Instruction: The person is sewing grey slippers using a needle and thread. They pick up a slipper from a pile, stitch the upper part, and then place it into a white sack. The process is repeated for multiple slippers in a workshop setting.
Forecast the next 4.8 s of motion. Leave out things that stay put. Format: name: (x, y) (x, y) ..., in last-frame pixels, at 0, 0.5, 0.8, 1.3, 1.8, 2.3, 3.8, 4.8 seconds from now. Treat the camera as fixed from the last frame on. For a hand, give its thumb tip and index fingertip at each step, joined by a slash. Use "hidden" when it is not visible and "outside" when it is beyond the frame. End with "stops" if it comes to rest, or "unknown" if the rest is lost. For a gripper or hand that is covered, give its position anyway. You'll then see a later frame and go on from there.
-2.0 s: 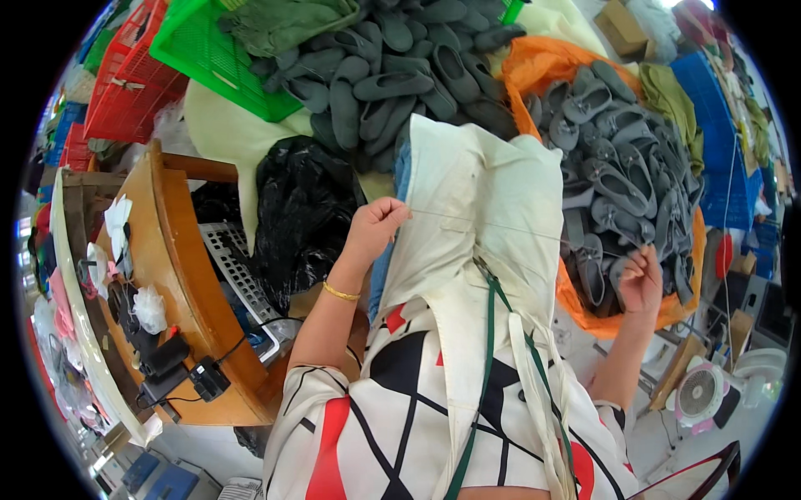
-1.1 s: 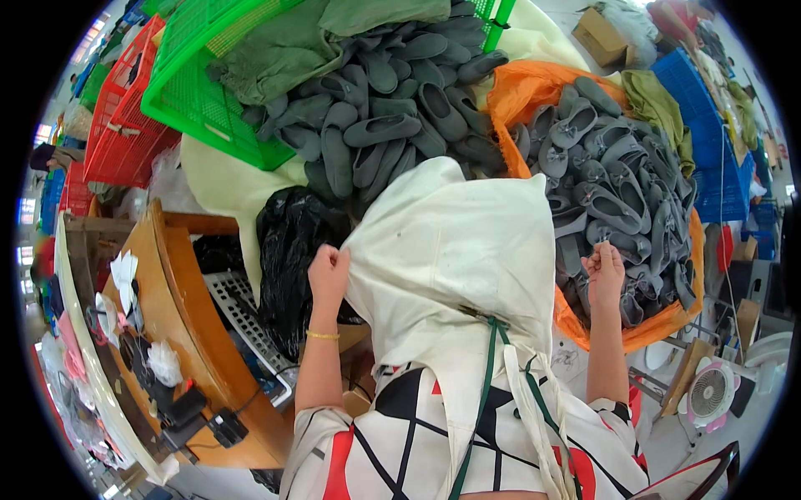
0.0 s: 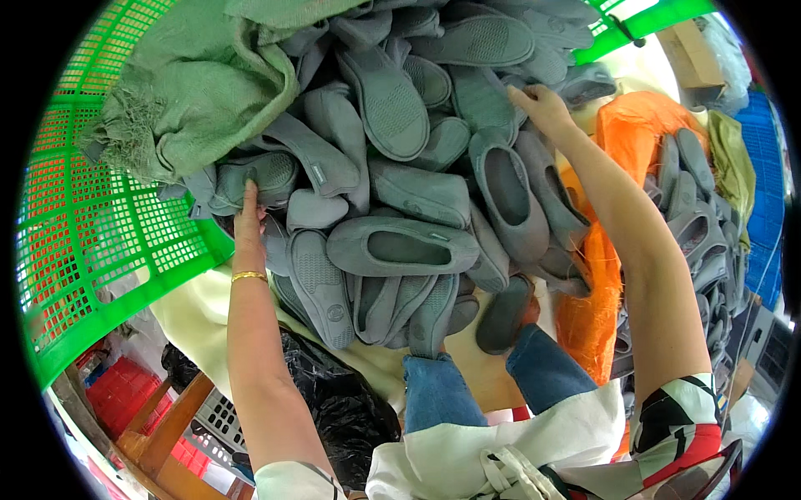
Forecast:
needle and thread: hidden hidden hidden hidden hidden (523, 133) (579, 241) hidden
grey slipper: (403, 246) (432, 275) hidden hidden hidden hidden hidden hidden
grey slipper: hidden hidden hidden hidden hidden (489, 107) (504, 140) (504, 140)
heap of plain grey slippers: (400, 200) (402, 216) (426, 244) (486, 183) (456, 190) (447, 181) (460, 163) (474, 180)
left hand: (251, 186)/(259, 200) (331, 204)/(340, 210) (414, 285)/(412, 291) (451, 223)/(433, 204) (465, 139)/(425, 120) (450, 141)/(422, 111) (513, 62)/(528, 30) (513, 45)/(523, 11)
right hand: (505, 95)/(524, 93) (456, 178)/(469, 173) (501, 289)/(498, 273) (620, 159)/(619, 167) (524, 64)/(540, 62) (515, 154)/(518, 146) (583, 249)/(581, 244) (586, 78)/(594, 84)

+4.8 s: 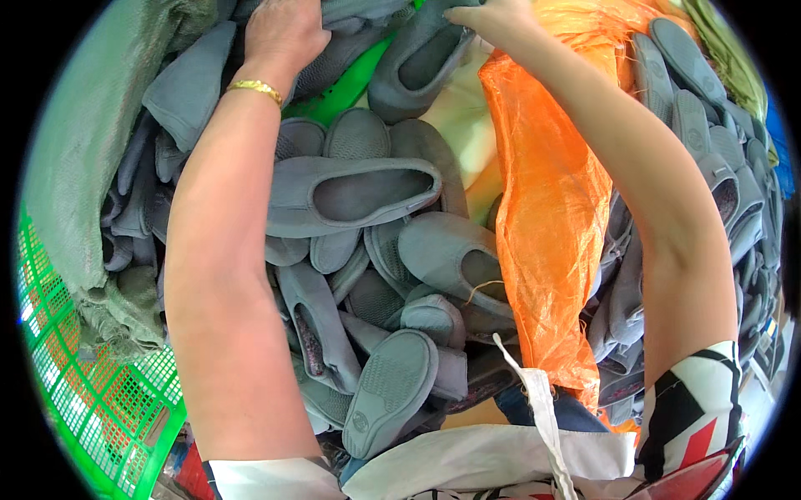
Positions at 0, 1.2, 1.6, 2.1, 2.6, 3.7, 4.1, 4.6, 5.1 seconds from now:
needle and thread: hidden hidden hidden outside (720, 409) outside hidden hidden hidden
heap of plain grey slippers: (357, 244) (307, 314) (281, 319) (296, 334) stops
left hand: (317, 36)/outside (422, 417)/(443, 396) (419, 459)/(426, 431) outside outside outside outside outside/(371, 496) outside/(309, 498)
right hand: (447, 12)/(473, 10) (518, 404)/(497, 398) (567, 456)/(568, 454) outside (733, 415)/(730, 407) outside/(623, 498) outside outside outside

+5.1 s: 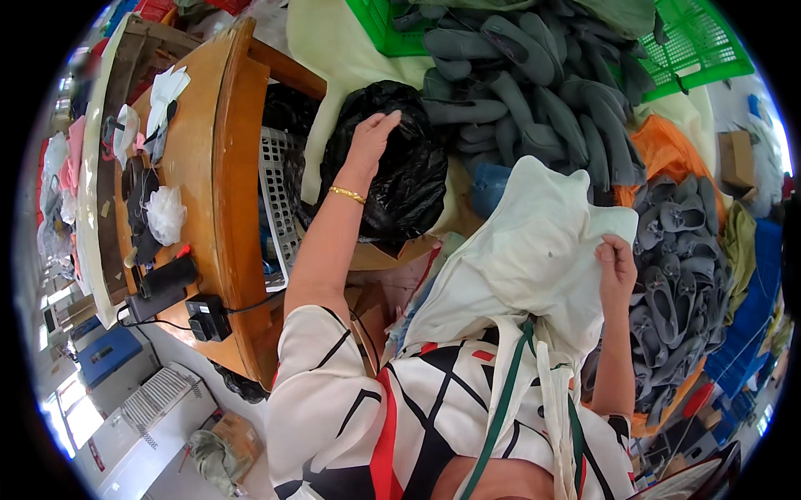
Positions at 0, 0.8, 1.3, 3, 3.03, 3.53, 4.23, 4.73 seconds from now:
needle and thread: hidden hidden hidden hidden hidden hidden (642, 310) (647, 399)
black plastic bag: (386, 162) (388, 162) (378, 159) (360, 171) (361, 174) (353, 180) (368, 193) (368, 193)
bunch of grey fabric bows: hidden hidden hidden hidden hidden (372, 205) (405, 233) (546, 306)
left hand: (396, 118)/(396, 130) (376, 165)/(379, 151) (406, 172)/(401, 175) (401, 151)/(400, 158) (400, 154)/(399, 162) (383, 180)/(389, 187) (411, 225)/(410, 190) (548, 322)/(574, 282)
right hand: (604, 247)/(604, 238) (465, 176)/(469, 173) (461, 170)/(467, 170) (435, 176)/(441, 179) (435, 176)/(441, 179) (433, 187)/(440, 180) (661, 310)/(656, 302) (657, 407)/(658, 402)

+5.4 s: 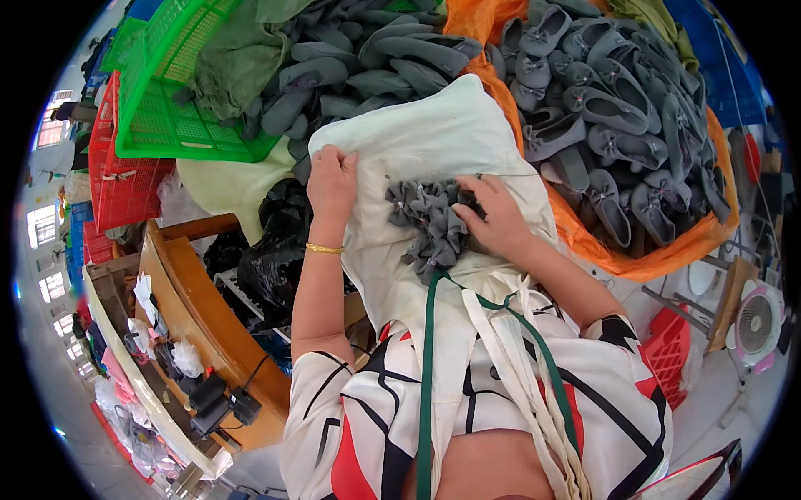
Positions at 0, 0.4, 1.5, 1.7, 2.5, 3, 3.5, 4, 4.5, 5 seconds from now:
needle and thread: (482, 176) (446, 169) (428, 183) (432, 184) (437, 194) (436, 216) (431, 228) (428, 235) (435, 243) (439, 248)
bunch of grey fabric bows: (431, 221) (415, 214) (423, 196) stops
grey fabric bow: hidden hidden (436, 194) (438, 191) (448, 200) (430, 227) (430, 237) (434, 247) (444, 253) (443, 254)
left hand: (355, 156)/(339, 153) (323, 157)/(311, 164) (416, 209)/(419, 192) (422, 203)/(426, 193) (425, 221)/(425, 213) (409, 235)/(408, 218) (413, 240)/(417, 224) (421, 249)/(420, 231) (430, 258)/(428, 242) (443, 265)/(439, 252)
right hand: (461, 209)/(464, 181) (432, 209)/(422, 171) (425, 187)/(428, 186) (436, 192)/(438, 191) (449, 193)/(445, 192) (455, 220)/(446, 215) (453, 234)/(440, 228) (446, 241)/(438, 240) (445, 248)/(445, 253) (443, 254)/(430, 230)

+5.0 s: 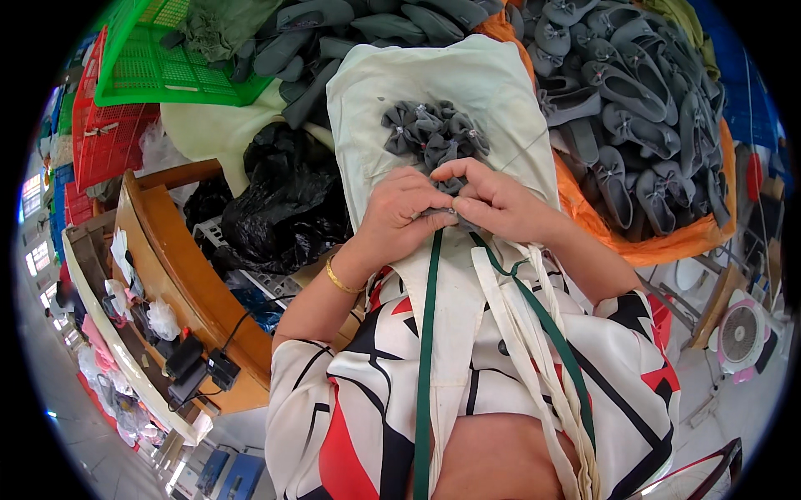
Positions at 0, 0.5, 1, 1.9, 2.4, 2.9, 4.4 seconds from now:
needle and thread: (451, 203) (637, 168) (720, 161) (502, 97) (499, 89) (503, 89) (407, 155)
grey fabric bow: (448, 210) (433, 183) (410, 140) (480, 91) (480, 91) (480, 91) (367, 175)
grey slipper: hidden hidden hidden (301, 96) (322, 82) (360, 181) (382, 151)
left hand: (452, 222)/(449, 206) (445, 183)/(443, 170) (402, 151)/(401, 137) (327, 76)/(321, 79) (329, 84)/(320, 81) (387, 201)/(375, 188) (391, 151)/(382, 139)
right hand: (456, 209)/(441, 181) (431, 232)/(435, 228) (736, 171)/(732, 182) (506, 97)/(505, 95) (501, 91)/(504, 92) (509, 89)/(504, 96) (422, 164)/(418, 164)

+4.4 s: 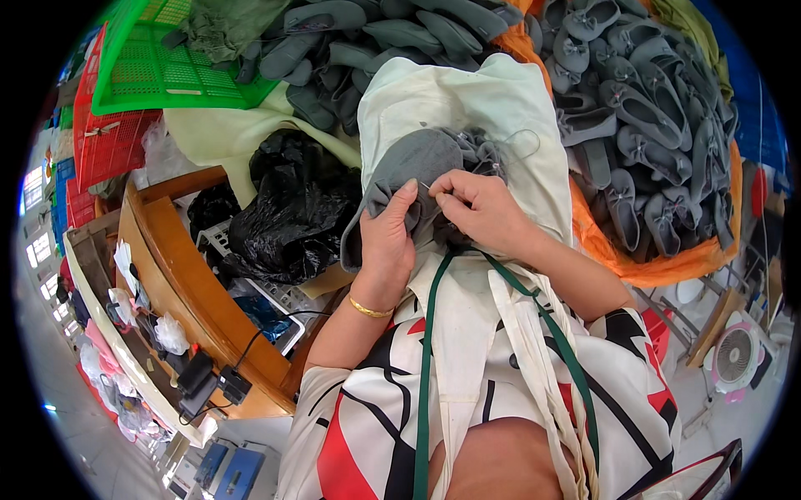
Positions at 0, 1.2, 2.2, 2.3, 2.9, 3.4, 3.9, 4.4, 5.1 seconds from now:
needle and thread: (427, 187) (411, 176) (721, 137) (721, 178) (643, 153) (688, 193) (473, 196) stops
grey fabric bow: (383, 200) (391, 202) (403, 112) (463, 132) (461, 184) (455, 185) (447, 180) (448, 183) (454, 184)
grey slipper: (400, 181) (397, 186) (406, 98) (472, 143) (473, 161) (466, 158) (466, 156) stops
left hand: (411, 183)/(401, 166) (416, 189)/(413, 172) (451, 120)/(430, 137) (487, 153)/(465, 154) (487, 183)/(473, 171) (464, 198)/(452, 194) (445, 189)/(454, 191) stops
right hand: (442, 198)/(438, 197) (428, 187)/(432, 182) (745, 154)/(739, 152) (742, 192)/(738, 189) (663, 149)/(658, 147) (706, 196)/(704, 195) (495, 208)/(487, 202) stops

